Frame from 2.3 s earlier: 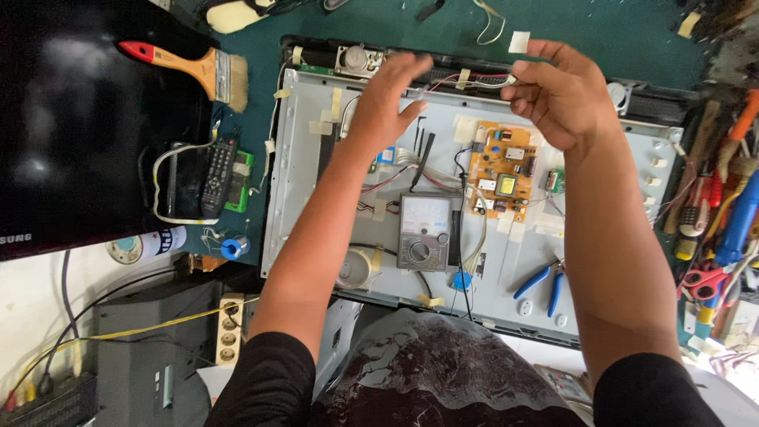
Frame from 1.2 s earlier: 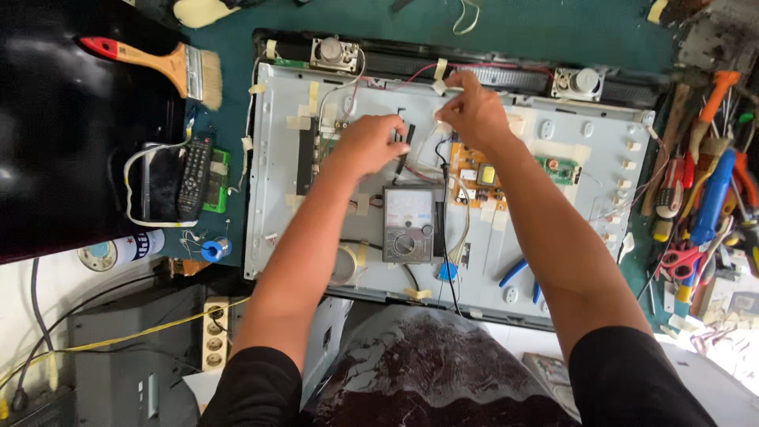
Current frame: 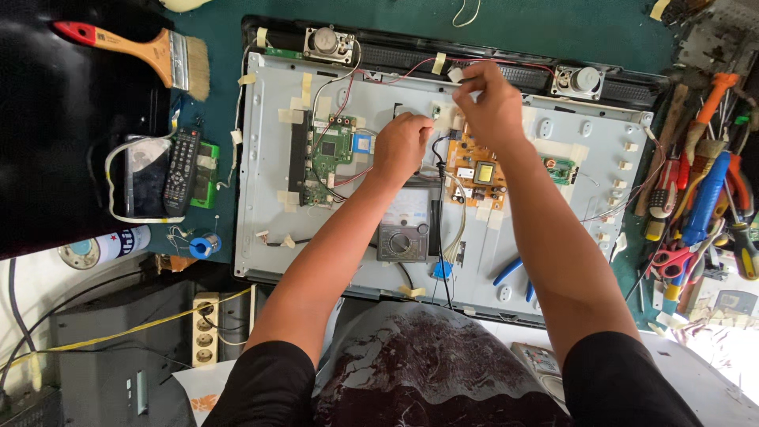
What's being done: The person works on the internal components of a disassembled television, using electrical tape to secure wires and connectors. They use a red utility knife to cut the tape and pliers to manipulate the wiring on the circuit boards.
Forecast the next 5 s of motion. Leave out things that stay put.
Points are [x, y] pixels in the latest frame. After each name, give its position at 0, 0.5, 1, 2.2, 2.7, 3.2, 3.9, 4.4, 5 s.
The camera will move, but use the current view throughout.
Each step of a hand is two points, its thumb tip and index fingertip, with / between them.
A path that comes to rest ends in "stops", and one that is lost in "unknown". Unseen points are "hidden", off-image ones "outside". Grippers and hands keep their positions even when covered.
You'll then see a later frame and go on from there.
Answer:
piece of masking tape: [455, 75] [446, 116] [447, 120] [436, 125] [442, 120] [433, 125] [430, 128] [430, 126] [437, 123]
left hand: [428, 127]/[430, 133] [427, 129]/[429, 125] [426, 130]/[430, 126] [428, 131]/[422, 122] stops
right hand: [458, 94]/[463, 78] [458, 115]/[460, 113] [459, 122]/[463, 119] [445, 122]/[447, 121] [454, 112]/[456, 110] [443, 119]/[444, 118] [441, 125]/[446, 123] [439, 122]/[447, 117] [449, 115]/[437, 105]

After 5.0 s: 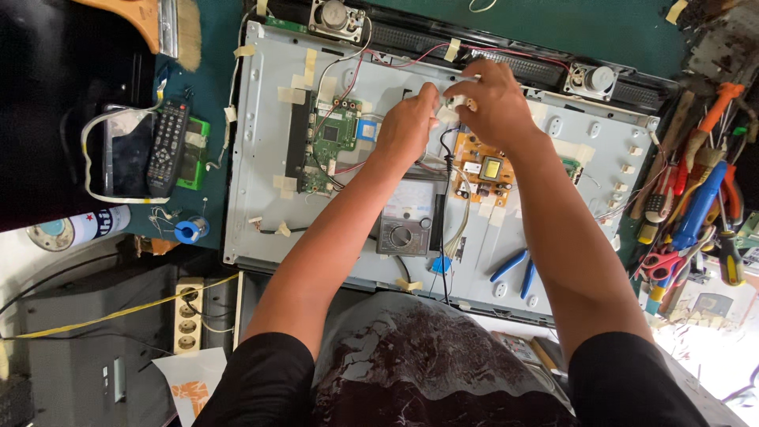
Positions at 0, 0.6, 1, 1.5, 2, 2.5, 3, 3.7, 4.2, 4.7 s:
black power cord: [442, 241] [442, 241] [442, 241] [442, 241] [442, 241] [442, 241] [442, 241] [442, 241] [442, 241] [445, 285]
left hand: [435, 121]/[433, 108] [426, 125]/[448, 112] [445, 121]/[444, 119] [430, 123]/[445, 112] [435, 140]/[442, 117] [435, 143]/[441, 113] [431, 146]/[438, 117] [423, 135]/[435, 109] [426, 133]/[431, 109] [395, 335]/[394, 328]
right hand: [460, 104]/[449, 93] [459, 104]/[449, 96] [458, 102]/[448, 98] [452, 108]/[450, 96] [468, 126]/[457, 114] [453, 142]/[449, 121] [450, 144]/[448, 118] [483, 164]/[486, 135] [487, 321]/[492, 315] [455, 313]/[465, 310]

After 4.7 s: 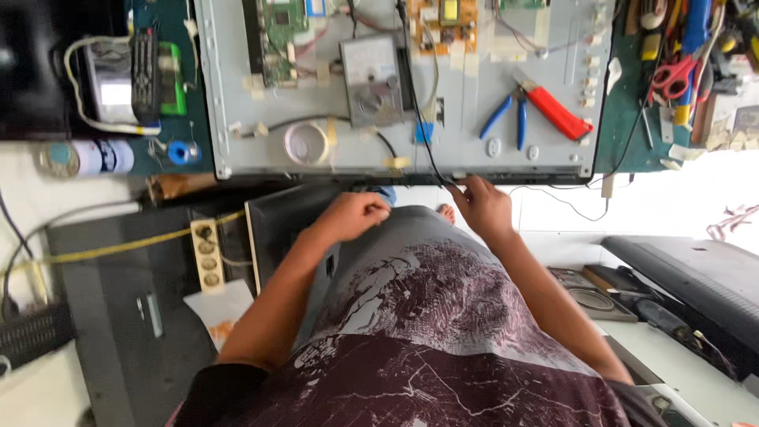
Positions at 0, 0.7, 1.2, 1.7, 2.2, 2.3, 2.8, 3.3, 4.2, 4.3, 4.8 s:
roll of masking tape: [306, 144] [306, 144] [306, 144] [306, 144] [306, 144] [306, 144] [295, 139] [323, 153] [418, 250] [425, 252] [431, 255]
black power cord: [432, 160] [443, 225] [365, 234] [371, 215] [355, 181] [313, 152] [343, 120] stops
left hand: [387, 214]/[387, 211] [421, 212]/[427, 206] [301, 200]/[305, 185] [303, 187]/[308, 176] [302, 168]/[285, 166] [313, 153]/[305, 152] [309, 160]/[307, 152] [312, 182]/[314, 178] [424, 266]/[416, 245] [428, 264]/[419, 239] [436, 246]/[439, 243]
right hand: [452, 191]/[461, 185] [441, 223]/[440, 198] [587, 252]/[585, 246] [746, 318]/[744, 324] unknown

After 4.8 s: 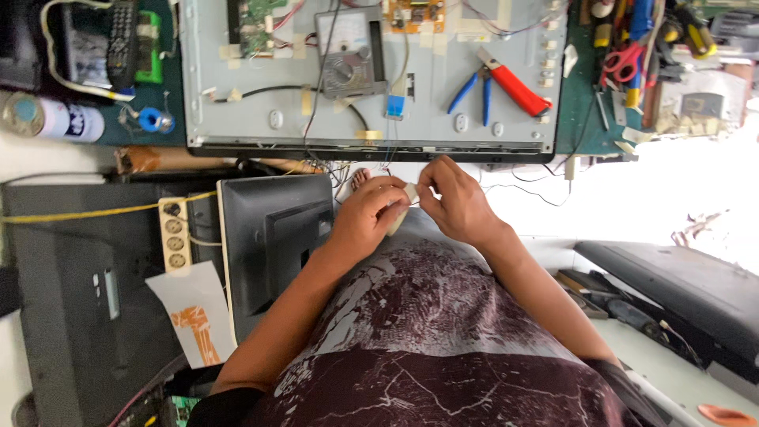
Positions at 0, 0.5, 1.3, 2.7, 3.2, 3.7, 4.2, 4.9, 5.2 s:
roll of masking tape: [398, 211] [346, 176] [355, 161] [247, 106] stops
red utility knife: [517, 88] [508, 83] [412, 167] [518, 85] [527, 102] stops
piece of masking tape: hidden hidden hidden [301, 95] [386, 112] [445, 71] [411, 76] [414, 124] [406, 127]
left hand: [404, 199]/[406, 196] [349, 178]/[340, 148] [357, 164]/[349, 127] [320, 119]/[298, 82] [384, 151]/[386, 83] [375, 111]/[386, 79] [375, 99]/[366, 90] [390, 81]/[396, 79] [388, 93]/[374, 94]
right hand: [420, 184]/[422, 188] [503, 97]/[515, 69] [395, 175]/[393, 153] [492, 85]/[520, 66] [396, 122]/[404, 111] [430, 85]/[450, 75] [399, 104]/[425, 76] [425, 123]/[424, 129] [416, 126]/[417, 134]

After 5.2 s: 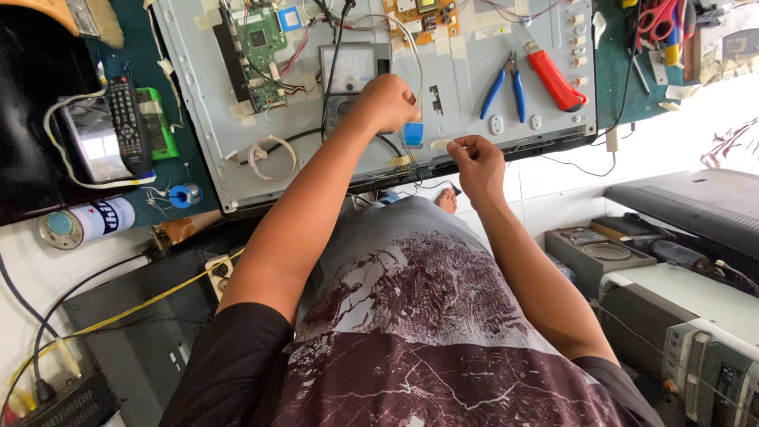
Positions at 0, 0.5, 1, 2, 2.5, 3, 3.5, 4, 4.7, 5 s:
grey analog multimeter: [352, 81] [352, 81] [352, 81] [352, 81] [355, 87] [204, 156] [201, 154] [211, 147] [214, 154] [214, 154]
black power cord: [326, 97] [326, 97] [326, 97] [437, 73] [512, 41] [508, 43] [420, 92] [423, 95] [426, 104] [426, 104]
wire harness with blue connector: [413, 134] [386, 136] [438, 115] [438, 115] [438, 115] [438, 115] [438, 115] [438, 115] [419, 132] [414, 155]
piece of masking tape: [440, 145] [437, 124] [453, 74] [472, 71] [541, 41] [516, 55] [454, 103] [437, 100] [436, 95] [431, 114]
left hand: [415, 114]/[403, 120] [388, 113]/[383, 114] [374, 96]/[373, 88] [414, 68]/[402, 62] [387, 105]/[316, 74] [244, 158]/[166, 166] [236, 154]/[172, 157] [249, 153]/[185, 141] [387, 146]/[386, 136] [409, 139]/[400, 133]
right hand: [452, 143]/[453, 150] [432, 145]/[447, 131] [429, 116]/[465, 83] [445, 122]/[484, 70] [519, 71]/[554, 36] [506, 81]/[530, 54] [453, 103]/[453, 99] [437, 125]/[448, 92] [423, 129]/[447, 96] [415, 156]/[438, 111]

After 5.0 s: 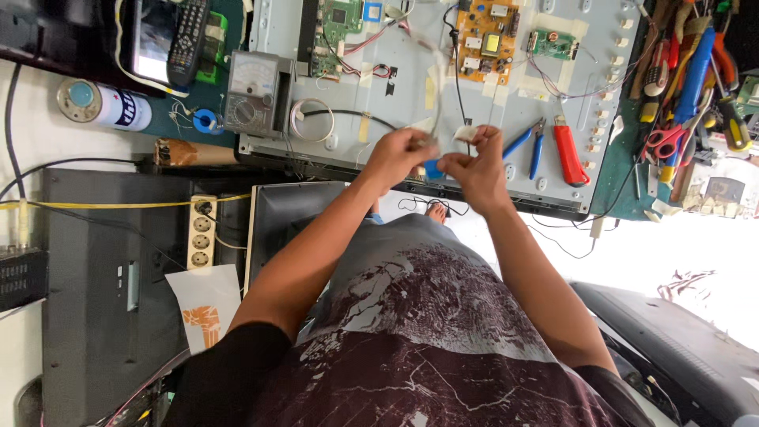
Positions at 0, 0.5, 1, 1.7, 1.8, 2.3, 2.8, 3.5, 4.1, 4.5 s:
black power cord: [461, 113] [461, 113] [461, 113] [461, 113] [461, 113] [461, 113] [461, 113] [461, 113] [473, 128] [477, 124]
wire harness with blue connector: [433, 170] [420, 169] [417, 173] [416, 149] [417, 145] [424, 147] [429, 147] [428, 149] [430, 151] [440, 159]
piece of masking tape: [466, 134] [456, 143] [460, 158] [447, 159] [442, 160] [436, 162] [433, 164] [423, 165] [427, 167] [439, 173]
left hand: [439, 148]/[431, 142] [414, 169]/[414, 152] [410, 170]/[406, 144] [414, 140]/[410, 125] [414, 135]/[410, 123] [421, 135]/[421, 123] [425, 136]/[435, 127] [423, 137]/[434, 125] [426, 140]/[436, 127] [434, 150]/[442, 138]
right hand: [438, 164]/[472, 135] [439, 167]/[467, 142] [447, 178]/[471, 157] [461, 159]/[457, 164] [454, 160]/[450, 167] [448, 159]/[447, 170] [447, 163]/[447, 167] [435, 166]/[445, 170] [435, 169]/[458, 170] [459, 158]/[465, 164]

